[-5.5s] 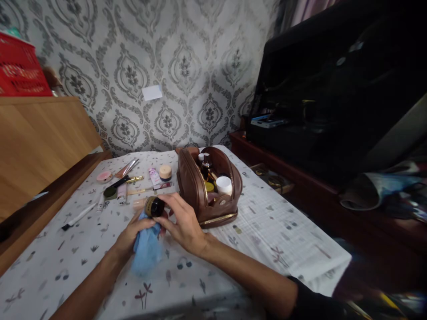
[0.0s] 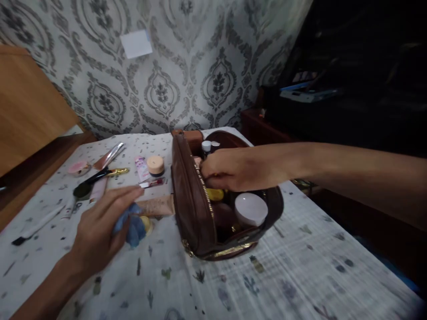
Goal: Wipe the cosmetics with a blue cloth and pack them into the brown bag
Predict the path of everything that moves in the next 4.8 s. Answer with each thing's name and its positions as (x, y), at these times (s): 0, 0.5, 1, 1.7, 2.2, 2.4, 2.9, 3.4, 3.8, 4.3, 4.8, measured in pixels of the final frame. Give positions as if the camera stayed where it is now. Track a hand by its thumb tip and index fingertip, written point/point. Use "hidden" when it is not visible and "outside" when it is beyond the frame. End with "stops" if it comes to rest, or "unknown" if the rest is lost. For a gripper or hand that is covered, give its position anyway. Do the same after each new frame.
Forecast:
blue cloth: (132, 226) (77, 197) (85, 201) (104, 250) (108, 263) (114, 275) (88, 308) (104, 304) (102, 297) (109, 289) (108, 287)
frosted jar with dark green lid: (82, 190) hidden hidden (130, 223) (130, 228) (135, 240) (120, 253) (126, 243) (130, 233) (131, 249) (133, 245)
left hand: (127, 211)/(143, 192) (71, 178)/(75, 175) (88, 194)/(91, 183) (113, 235)/(127, 207) (105, 254)/(119, 221) (114, 250)/(131, 232) (93, 232)/(125, 223) (88, 248)/(116, 229) (95, 245)/(122, 223) (107, 260)/(116, 229) (108, 249)/(125, 240)
right hand: (216, 174)/(219, 178) (170, 254)/(157, 259) (114, 283)/(109, 294) (124, 234)/(126, 228) (113, 255)/(130, 224) (114, 269)/(125, 236) (103, 301)/(114, 255) (106, 277)/(123, 239) (117, 255)/(130, 230) (112, 261)/(125, 243) (98, 275)/(118, 248)

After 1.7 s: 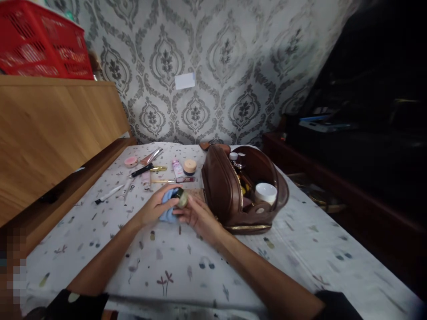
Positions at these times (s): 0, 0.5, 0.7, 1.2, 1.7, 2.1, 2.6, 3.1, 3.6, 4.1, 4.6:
blue cloth: (169, 207) (174, 213) (176, 222) (160, 237) (172, 235) (169, 232) (176, 225) (171, 229) (168, 232) (161, 236) (173, 226)
frosted jar with dark green lid: (181, 197) (180, 200) (183, 210) (173, 215) (178, 209) (181, 203) (183, 212) (183, 211) (179, 212) (178, 216) (184, 205)
left hand: (178, 197)/(181, 186) (175, 206)/(179, 192) (178, 206)/(184, 201) (167, 193)/(177, 197) (169, 199)/(174, 198) (171, 199)/(178, 195) (176, 210)/(180, 194) (176, 204)/(180, 205) (172, 202)/(177, 209) (165, 200)/(163, 213) (178, 204)/(178, 197)
right hand: (188, 196)/(181, 198) (179, 207)/(181, 198) (175, 219)/(178, 204) (172, 232)/(175, 211) (181, 214)/(180, 203) (183, 206)/(184, 199) (183, 207)/(181, 206) (173, 214)/(174, 210) (167, 223)/(175, 215) (166, 231)/(171, 211) (167, 217)/(172, 201)

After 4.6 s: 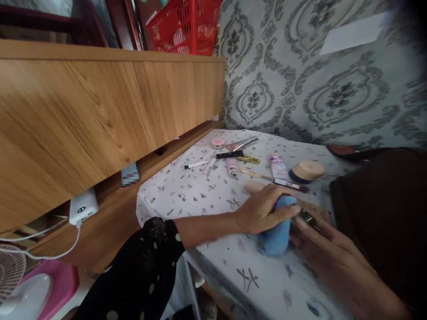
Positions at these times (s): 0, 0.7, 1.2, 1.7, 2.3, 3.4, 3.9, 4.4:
blue cloth: (278, 231) (289, 241) (290, 241) (287, 244) (275, 237) outside (413, 177) hidden
frosted jar with dark green lid: (305, 217) (296, 213) (305, 215) (306, 217) (301, 219) hidden hidden hidden
left hand: (302, 210)/(297, 201) (302, 222)/(303, 202) (307, 223)/(310, 201) (303, 208)/(298, 204) (309, 199)/(294, 200) outside outside outside
right hand: (292, 218)/(284, 202) (302, 213)/(288, 212) (322, 219)/(303, 215) (303, 224)/(297, 212) (301, 232)/(293, 203) unknown

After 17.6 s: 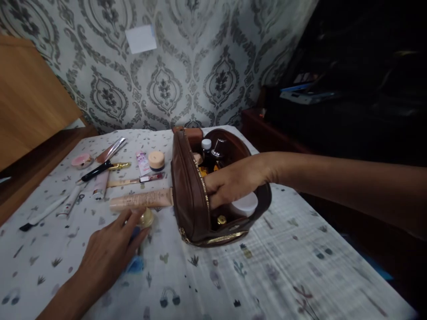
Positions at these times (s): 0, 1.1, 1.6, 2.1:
left hand: (140, 224)/(144, 210) (144, 222)/(141, 207) (145, 223)/(140, 207) (137, 215)/(140, 209)
right hand: (208, 214)/(209, 221) (211, 201)/(221, 206) (318, 145)/(289, 164) unknown

